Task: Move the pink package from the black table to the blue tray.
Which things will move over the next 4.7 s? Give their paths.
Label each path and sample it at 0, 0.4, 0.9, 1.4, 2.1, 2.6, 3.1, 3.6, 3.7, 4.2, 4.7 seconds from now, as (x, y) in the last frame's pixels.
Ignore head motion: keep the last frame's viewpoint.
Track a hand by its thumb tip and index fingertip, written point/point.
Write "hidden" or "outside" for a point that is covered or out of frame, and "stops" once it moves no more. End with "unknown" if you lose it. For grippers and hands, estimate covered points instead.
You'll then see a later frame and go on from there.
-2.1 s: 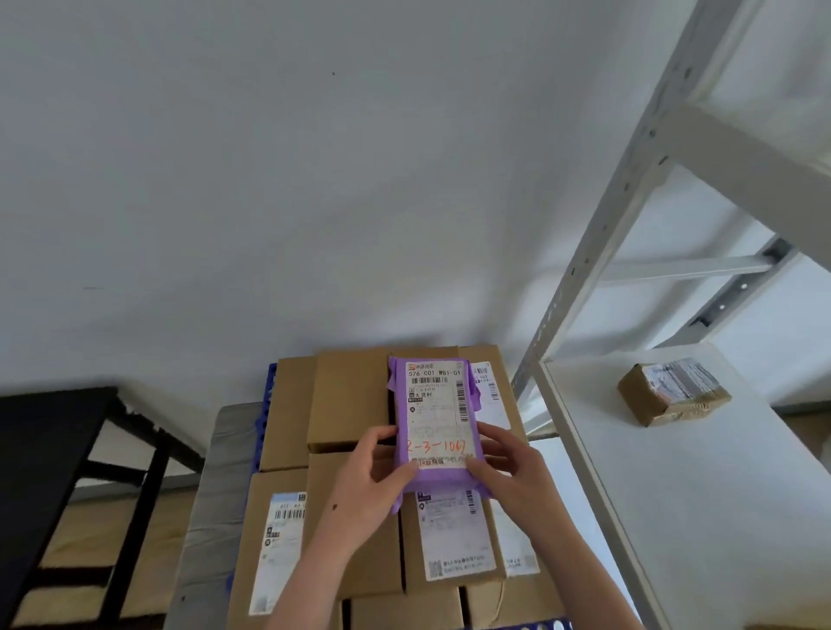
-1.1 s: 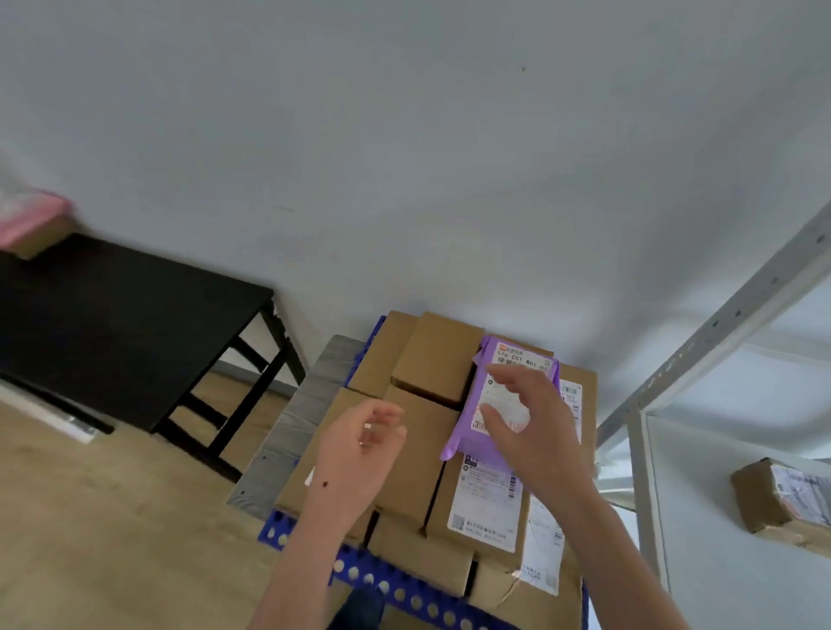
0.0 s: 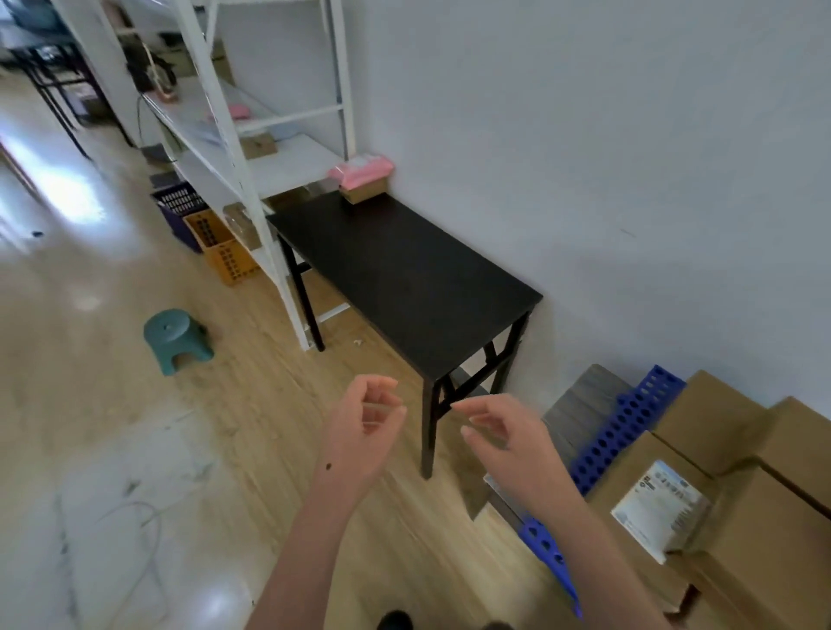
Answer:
left hand: (404, 408)/(402, 387) (337, 355)/(336, 344) (318, 246)/(320, 238) (310, 193)/(311, 184) (282, 140)/(285, 132) (319, 130)/(322, 124) (328, 142)/(332, 141) (334, 161)/(339, 159) (336, 164)/(341, 161) (347, 163)/(346, 169) (342, 161)/(344, 162)
right hand: (459, 428)/(449, 408) (392, 366)/(380, 349) (363, 260)/(354, 245) (344, 212)/(337, 202) (316, 150)/(311, 137) (343, 145)/(340, 138) (346, 151)/(347, 148) (342, 166)/(358, 169) (341, 167)/(359, 172) (347, 170)/(361, 174) (351, 164)/(361, 163)

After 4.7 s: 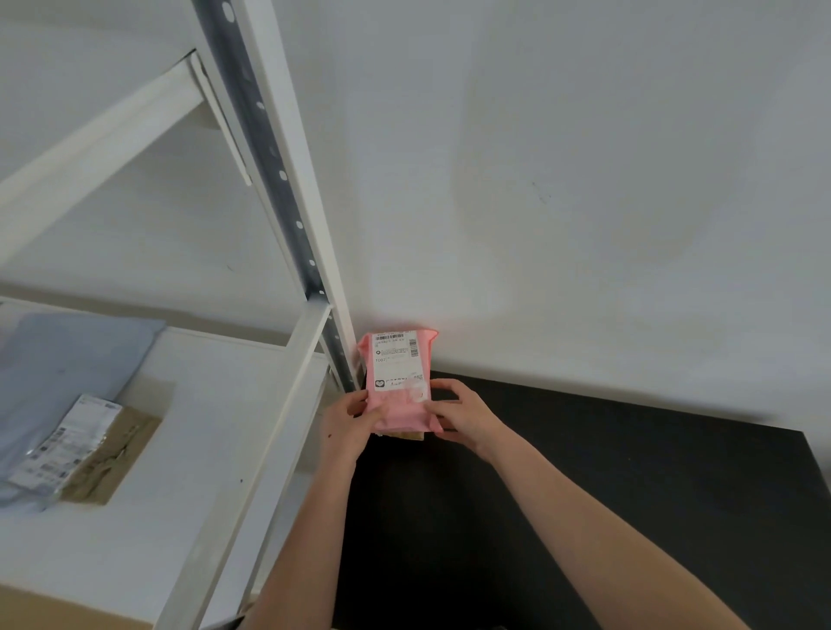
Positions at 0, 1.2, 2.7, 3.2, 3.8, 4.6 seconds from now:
pink package: (399, 379) (506, 362) outside outside outside outside
left hand: (389, 407)/(376, 394) (482, 418)/(486, 390) outside outside outside outside
right hand: (423, 408)/(425, 386) (558, 441)/(570, 402) outside unknown

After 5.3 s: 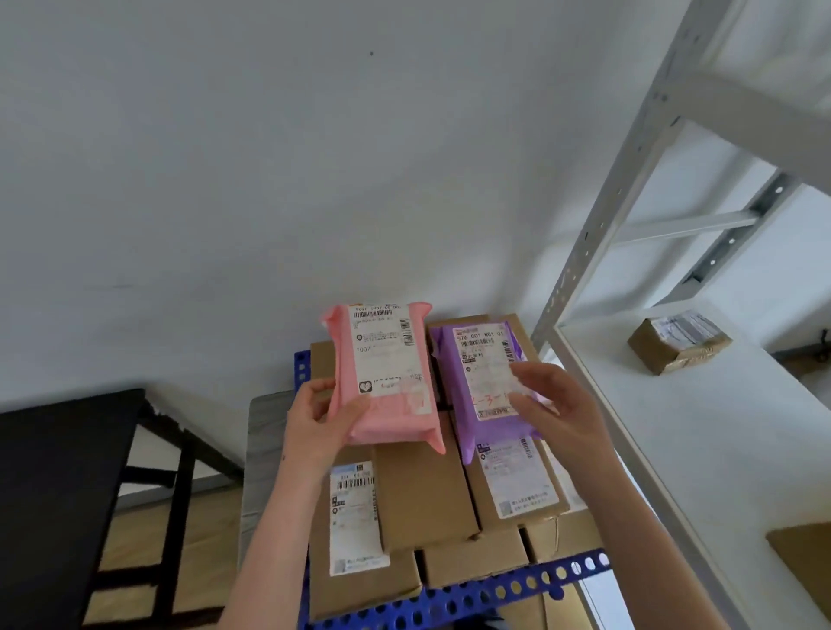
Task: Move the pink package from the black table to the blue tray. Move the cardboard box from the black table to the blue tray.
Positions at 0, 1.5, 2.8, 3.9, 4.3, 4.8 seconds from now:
purple package: (484, 379) (503, 380) hidden hidden hidden hidden
pink package: (383, 373) (398, 385) (398, 385) hidden hidden hidden
left hand: (369, 397)/(341, 377) (398, 442)/(388, 426) outside outside outside outside
right hand: (510, 397)/(511, 371) (507, 360)/(501, 340) outside outside outside outside

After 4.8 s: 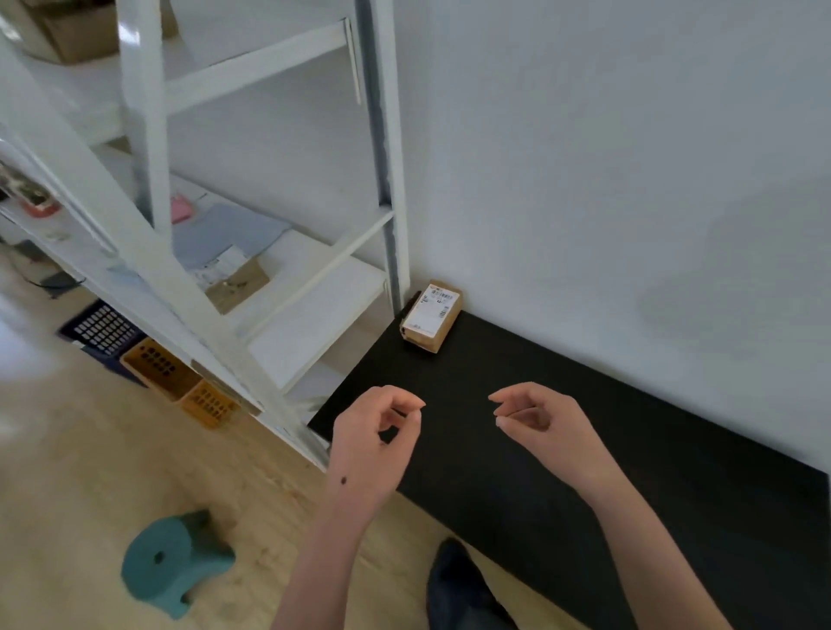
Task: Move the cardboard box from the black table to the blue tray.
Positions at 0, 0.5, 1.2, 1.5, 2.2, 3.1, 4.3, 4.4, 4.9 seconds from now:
small cardboard box with white label: (431, 316) (431, 316) (432, 313) (433, 312) (468, 353) (509, 387) outside outside hidden
left hand: (417, 411)/(427, 401) (429, 341)/(422, 321) (437, 343)/(397, 313) (447, 334)/(398, 314) (454, 373)/(437, 354) (465, 376)/(474, 370) outside outside unknown
right hand: (497, 420)/(489, 400) (458, 356)/(454, 337) (474, 374)/(472, 364) (485, 378)/(484, 371) (474, 363)/(493, 358) (475, 409)/(514, 398) unknown

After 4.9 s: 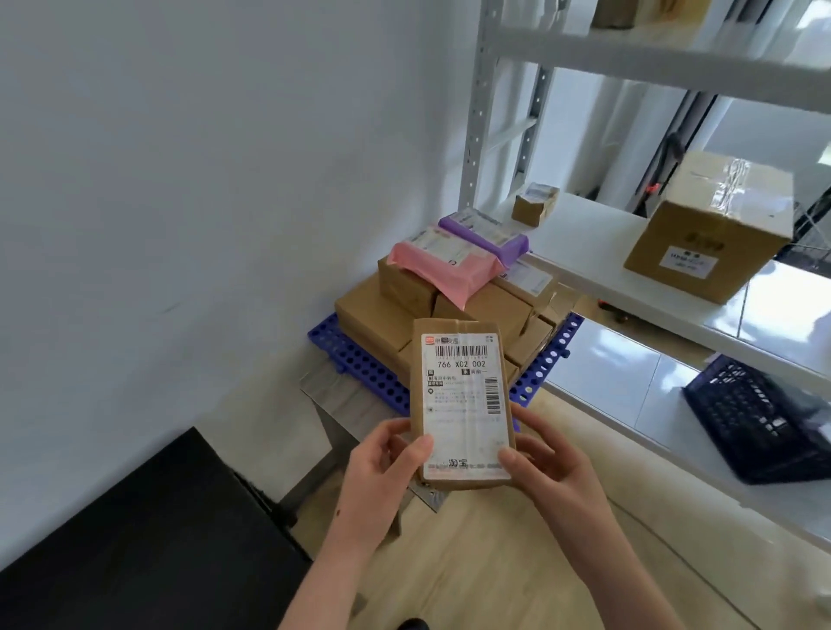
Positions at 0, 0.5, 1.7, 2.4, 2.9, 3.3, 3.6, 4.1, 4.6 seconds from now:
small cardboard box with white label: (461, 403) (534, 319) (485, 216) (471, 223) stops
left hand: (435, 437)/(433, 422) (530, 338)/(511, 341) (494, 223)/(483, 217) (481, 227)/(447, 230) (496, 240)/(475, 233) (538, 268)/(531, 260) (563, 289)/(557, 283) (563, 380)/(546, 377) (555, 402)/(529, 398)
right hand: (488, 449)/(502, 407) (581, 344)/(564, 318) (514, 224)/(501, 210) (499, 221)/(483, 210) (522, 219)/(510, 197) (556, 237)/(549, 217) (576, 262)/(565, 250) (585, 338)/(567, 333) (582, 371)/(552, 361)

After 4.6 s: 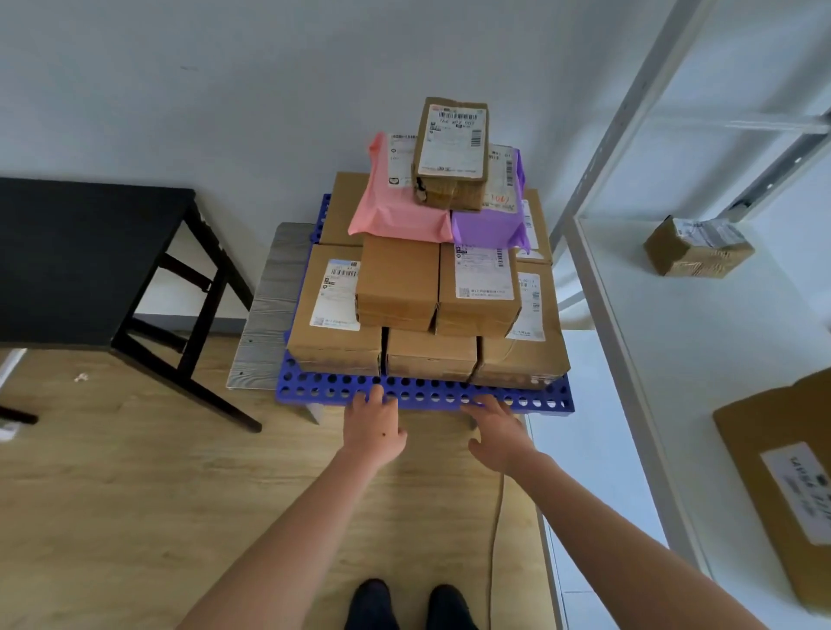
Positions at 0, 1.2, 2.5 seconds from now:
blue perforated tray: (428, 305) (395, 319) (380, 318)
left hand: (401, 427)/(391, 400) (324, 468)/(343, 442) (295, 463)/(316, 436)
right hand: (474, 440)/(464, 401) (459, 435)/(435, 408) (419, 456)/(408, 404)

